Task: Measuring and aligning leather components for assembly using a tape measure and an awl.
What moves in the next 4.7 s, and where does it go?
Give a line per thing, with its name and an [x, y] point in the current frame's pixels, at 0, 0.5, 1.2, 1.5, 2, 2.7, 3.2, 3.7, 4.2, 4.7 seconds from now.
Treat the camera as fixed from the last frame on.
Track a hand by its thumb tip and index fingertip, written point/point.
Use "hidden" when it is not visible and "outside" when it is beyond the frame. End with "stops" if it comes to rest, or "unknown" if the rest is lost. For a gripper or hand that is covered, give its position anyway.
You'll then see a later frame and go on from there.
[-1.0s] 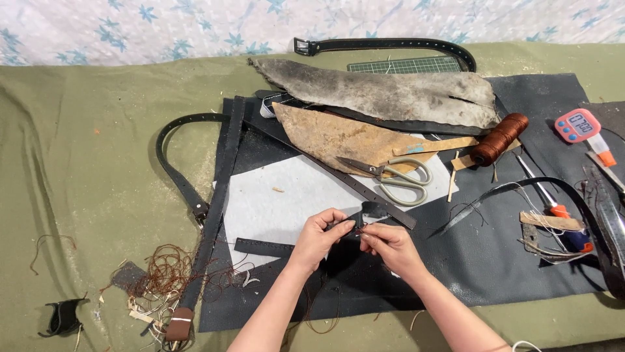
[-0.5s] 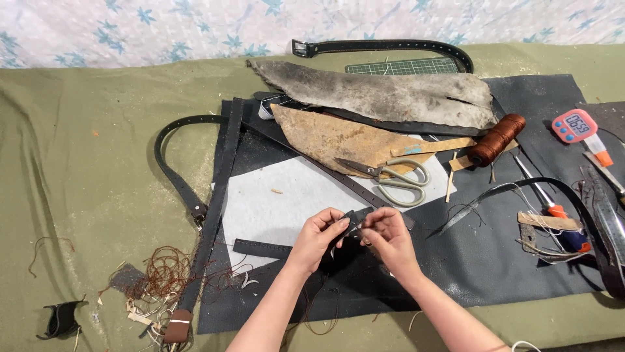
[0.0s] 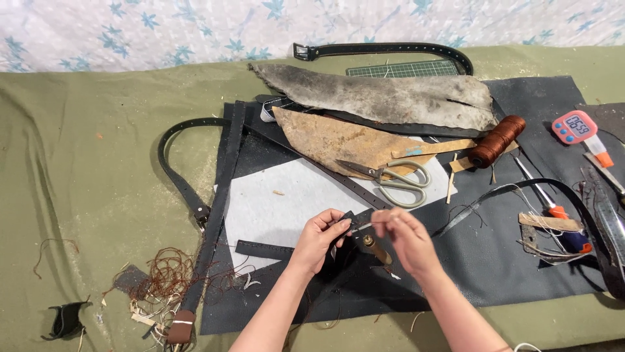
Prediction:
needle with brown thread: [368, 224] [394, 250] [365, 242] [363, 236] [363, 233] [361, 235] [362, 236] [363, 240] hidden hidden
right hand: [393, 220]/[389, 232] [403, 252]/[396, 252] [369, 252]/[367, 243] [370, 247]/[358, 241] [371, 243]/[363, 242] [369, 245]/[359, 238] [370, 245]/[362, 240] [367, 245]/[357, 238] [366, 244]/[361, 240] [377, 248]/[358, 237]

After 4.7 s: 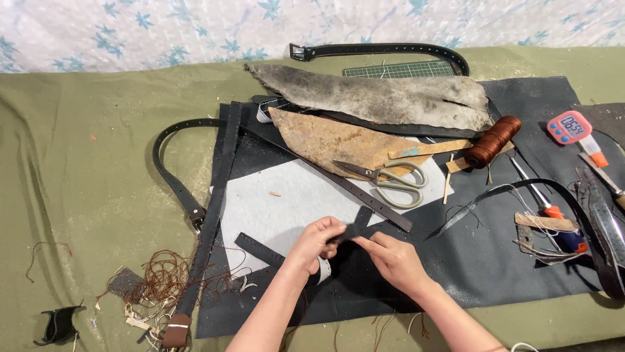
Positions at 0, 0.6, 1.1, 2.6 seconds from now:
left hand: [345, 227]/[340, 233] [343, 222]/[341, 229] [343, 219]/[344, 222] [341, 216]/[340, 219]
right hand: [374, 248]/[355, 237] [367, 249]/[355, 243] [366, 239]/[370, 226] [363, 230]/[370, 240]

